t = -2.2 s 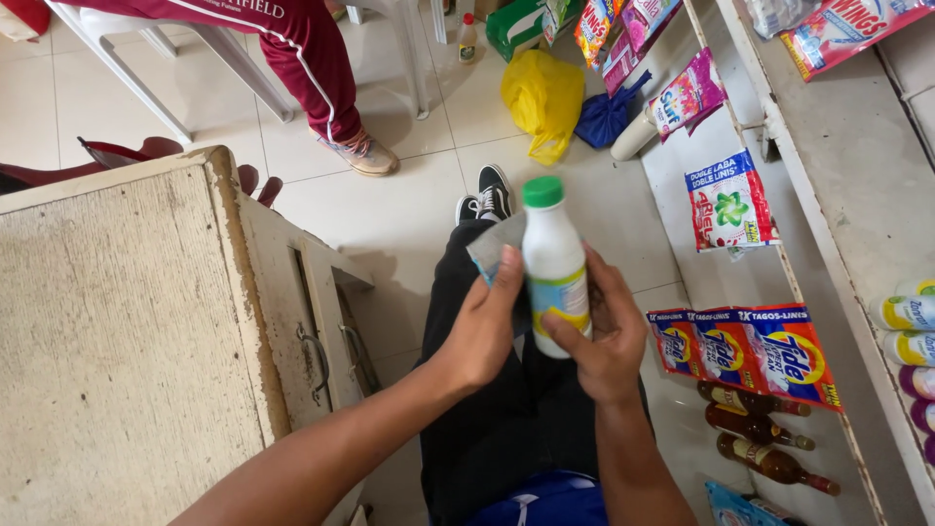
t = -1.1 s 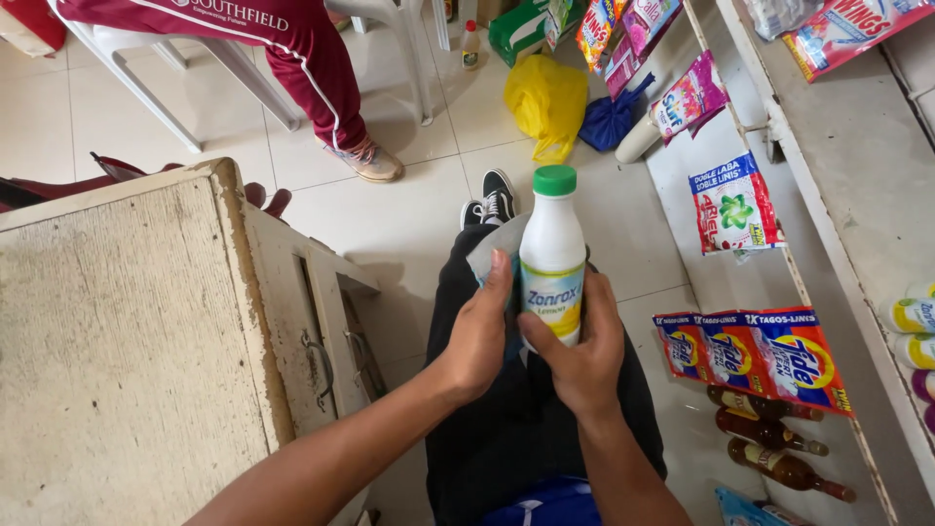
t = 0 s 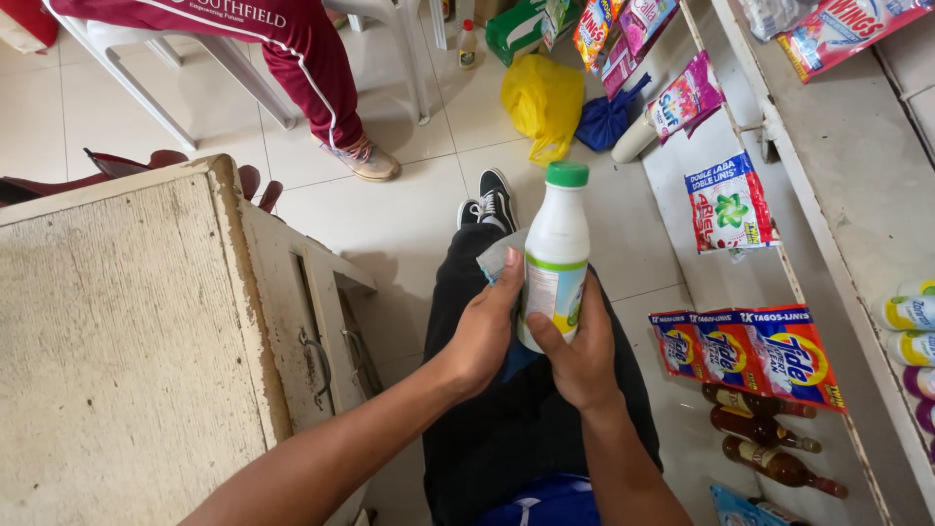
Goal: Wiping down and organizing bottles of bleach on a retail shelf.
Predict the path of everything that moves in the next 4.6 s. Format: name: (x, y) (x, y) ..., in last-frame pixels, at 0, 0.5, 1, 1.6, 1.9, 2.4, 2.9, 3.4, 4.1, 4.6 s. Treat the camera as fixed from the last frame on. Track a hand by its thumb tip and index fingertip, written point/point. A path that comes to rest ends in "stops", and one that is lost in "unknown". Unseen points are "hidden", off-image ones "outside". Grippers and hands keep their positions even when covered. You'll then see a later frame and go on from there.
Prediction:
left hand: (527, 247)/(540, 265) (525, 245)/(541, 262) (530, 244)/(534, 258) (535, 271)/(569, 332) (548, 237)/(557, 260) (535, 225)/(548, 245) (526, 229)/(550, 231) (529, 238)/(556, 258) (530, 247)/(558, 274) (533, 244)/(551, 269)
right hand: (528, 317)/(555, 265) (511, 319)/(549, 268) (520, 324)/(576, 263) (527, 317)/(580, 262) (536, 307)/(582, 257) (515, 319)/(570, 262) (523, 320)/(570, 264) (526, 304)/(574, 252) (526, 321)/(569, 269) (532, 316)/(563, 264)

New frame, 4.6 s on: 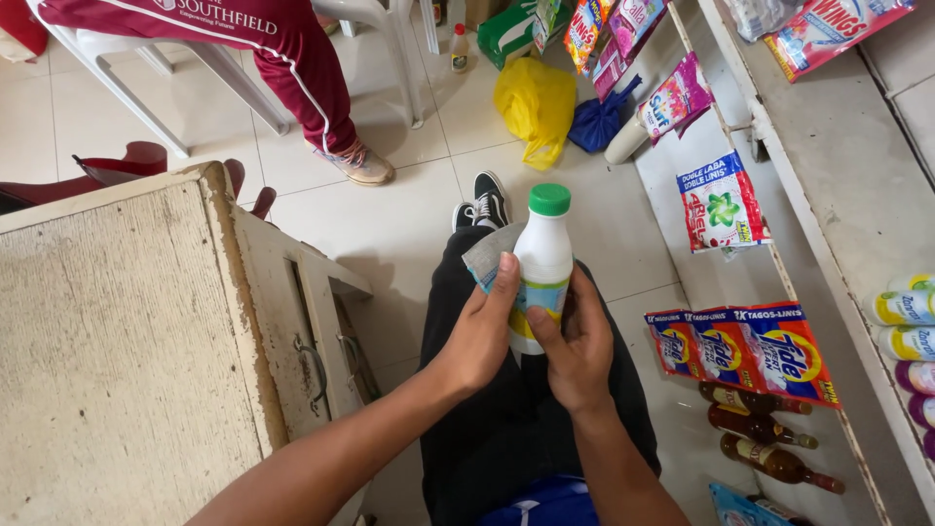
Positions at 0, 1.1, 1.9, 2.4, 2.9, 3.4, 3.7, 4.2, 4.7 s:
white Zonrox bleach bottle with green cap: (541, 270) (536, 261) (533, 271) (545, 256) (559, 248) (549, 256) (550, 263) (554, 257) (588, 248)
grey and blue wiping cloth: (492, 253) (480, 243) (481, 245) (486, 247) (495, 251) (494, 248) (492, 257) (498, 243) (521, 259)
left hand: (523, 240)/(543, 266) (515, 215)/(521, 231) (510, 236)/(552, 243) (507, 241)/(551, 254) (518, 240)/(552, 241) (513, 261)/(545, 260) (522, 256)/(555, 265) (517, 243)/(553, 258) (541, 259)/(578, 277)
right hand: (525, 313)/(555, 260) (506, 309)/(559, 254) (493, 319)/(553, 261) (520, 309)/(563, 259) (553, 303)/(586, 253) (504, 323)/(568, 262) (508, 320)/(566, 264) (516, 322)/(560, 268) (553, 302)/(587, 256)

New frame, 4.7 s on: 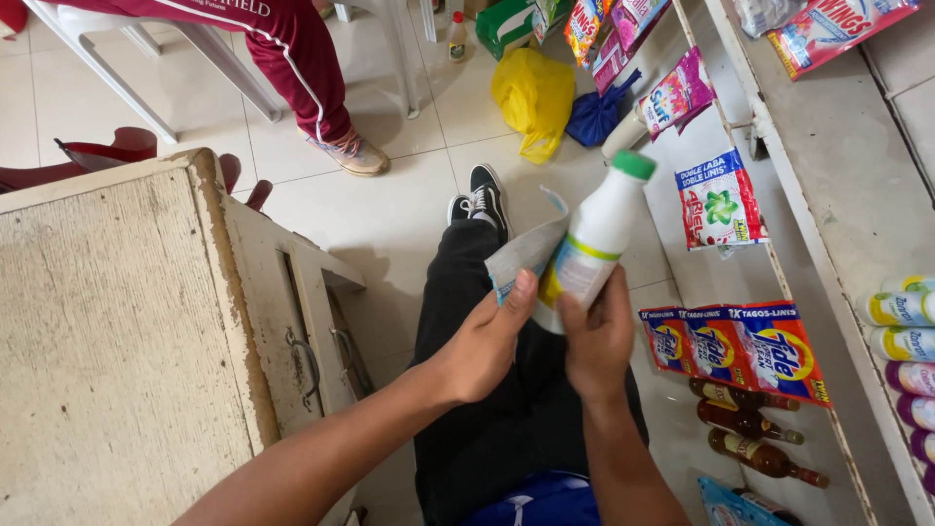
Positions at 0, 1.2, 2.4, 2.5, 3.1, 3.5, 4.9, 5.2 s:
white Zonrox bleach bottle with green cap: (592, 244) (569, 250) (572, 246) (570, 245) (546, 263) (574, 247) (575, 241) (559, 243)
grey and blue wiping cloth: (524, 256) (509, 251) (513, 257) (510, 258) (493, 248) (511, 256) (510, 252) (497, 239)
left hand: (545, 257)/(581, 275) (513, 262)/(564, 286) (535, 261)/(578, 298) (532, 260)/(574, 293) (510, 248)/(556, 271) (532, 261)/(574, 287) (531, 253)/(575, 282) (498, 249)/(544, 242)
right hand: (555, 299)/(590, 253) (531, 312)/(584, 259) (543, 303)/(591, 251) (546, 301)/(592, 246) (511, 320)/(560, 261) (538, 307)/(591, 254) (525, 312)/(578, 257) (520, 305)/(550, 262)

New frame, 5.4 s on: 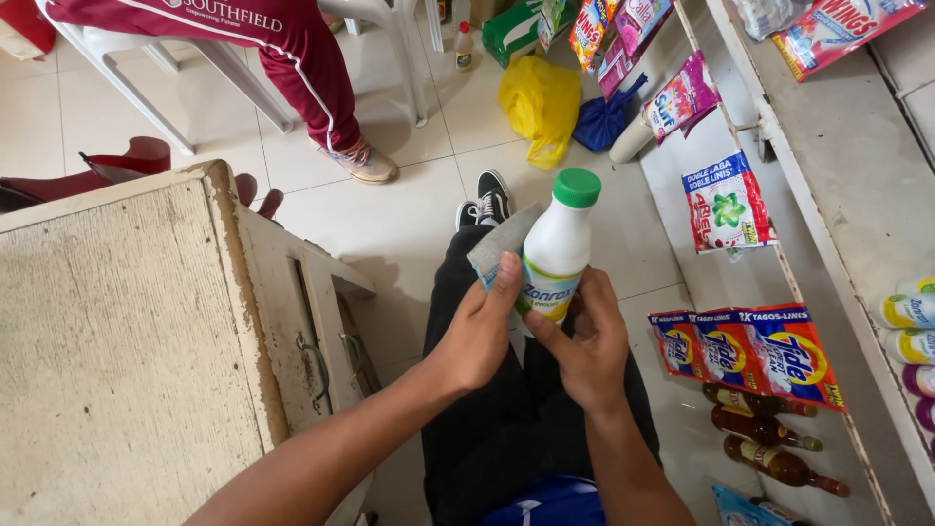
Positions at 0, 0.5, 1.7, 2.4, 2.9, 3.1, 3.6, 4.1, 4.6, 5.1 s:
white Zonrox bleach bottle with green cap: (555, 253) (573, 244) (584, 261) (598, 255) (576, 251) (587, 250) (571, 257) (577, 261) (567, 266) (564, 267)
grey and blue wiping cloth: (501, 245) (510, 246) (524, 257) (529, 267) (519, 253) (527, 252) (519, 254) (521, 261) (515, 258) (514, 250)
left hand: (517, 249)/(560, 280) (512, 249)/(563, 270) (533, 255)/(571, 309) (532, 269)/(573, 291) (526, 240)/(565, 252) (527, 259)/(565, 249) (526, 236)/(556, 251) (536, 232)/(550, 245) (528, 229)/(548, 241) (546, 221)/(547, 238)
right hand: (518, 315)/(549, 265) (540, 310)/(584, 255) (545, 314)/(593, 265) (551, 301)/(611, 256) (560, 296)/(596, 252) (548, 302)/(597, 254) (551, 303)/(590, 256) (551, 303)/(586, 266) (553, 308)/(586, 260) (540, 313)/(572, 262)

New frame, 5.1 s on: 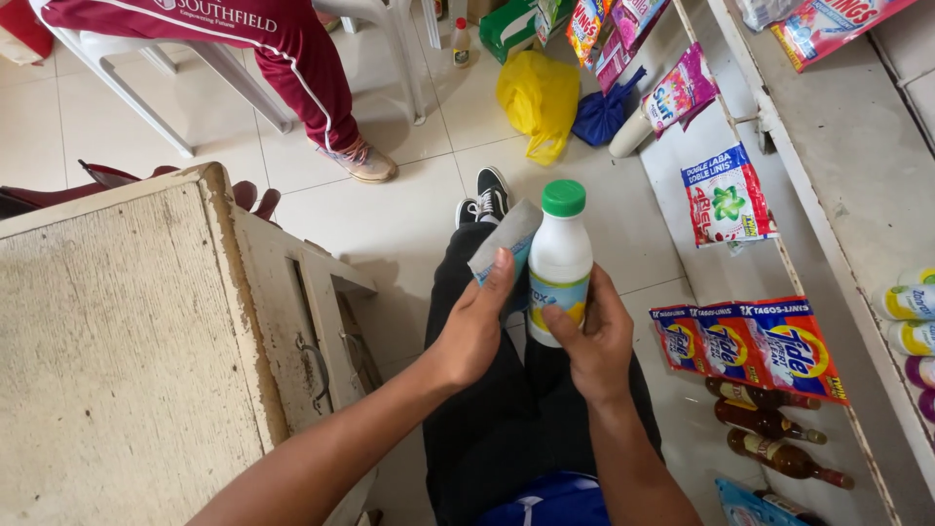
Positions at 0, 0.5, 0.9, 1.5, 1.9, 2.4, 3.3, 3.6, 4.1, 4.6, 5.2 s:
white Zonrox bleach bottle with green cap: (560, 264) (564, 260) (577, 251) (583, 249) (577, 256) (555, 265) (575, 248) (571, 256) (568, 255) (563, 262) (558, 269)
left hand: (537, 219)/(541, 236) (530, 223)/(543, 237) (506, 245)/(531, 236) (538, 229)/(550, 245) (543, 252)/(569, 258) (525, 236)/(553, 254) (522, 237)/(558, 259) (541, 246)/(570, 272) (527, 253)/(563, 265) (524, 242)/(557, 265) (518, 242)/(556, 247)
right hand: (536, 312)/(568, 259) (530, 308)/(579, 255) (549, 300)/(594, 250) (555, 298)/(593, 253) (549, 305)/(589, 255) (534, 311)/(571, 257) (553, 295)/(590, 244) (547, 303)/(586, 250) (546, 299)/(585, 250) (556, 302)/(595, 247) (528, 314)/(572, 262)

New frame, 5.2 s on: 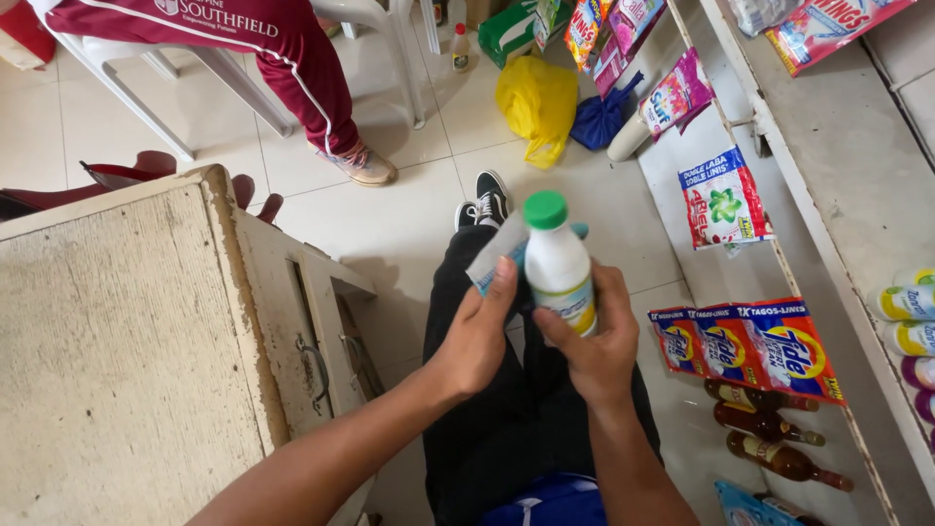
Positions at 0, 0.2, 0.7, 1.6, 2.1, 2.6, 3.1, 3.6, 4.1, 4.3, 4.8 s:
white Zonrox bleach bottle with green cap: (558, 272) (590, 251) (563, 263) (602, 272) (641, 299) (645, 288) (568, 261) (599, 248) (554, 277) (574, 269) (607, 255)
grey and blue wiping cloth: (500, 254) (520, 258) (506, 264) (527, 279) (528, 270) (527, 264) (510, 260) (525, 264) (497, 243) (512, 252) (533, 275)
left hand: (520, 243)/(557, 249) (527, 259)/(563, 258) (538, 247)/(557, 271) (555, 265)/(573, 287) (511, 234)/(548, 257) (521, 248)/(542, 260) (526, 281)/(563, 303) (543, 262)/(575, 267) (518, 241)/(537, 236) (529, 246)/(550, 236) (563, 277)/(587, 285)
right hand: (528, 315)/(572, 265) (558, 294)/(606, 253) (549, 297)/(571, 264) (546, 320)/(609, 273) (550, 304)/(621, 263) (556, 299)/(622, 258) (520, 309)/(579, 258) (569, 297)/(615, 249) (564, 308)/(569, 262) (542, 310)/(583, 259) (598, 292)/(620, 251)

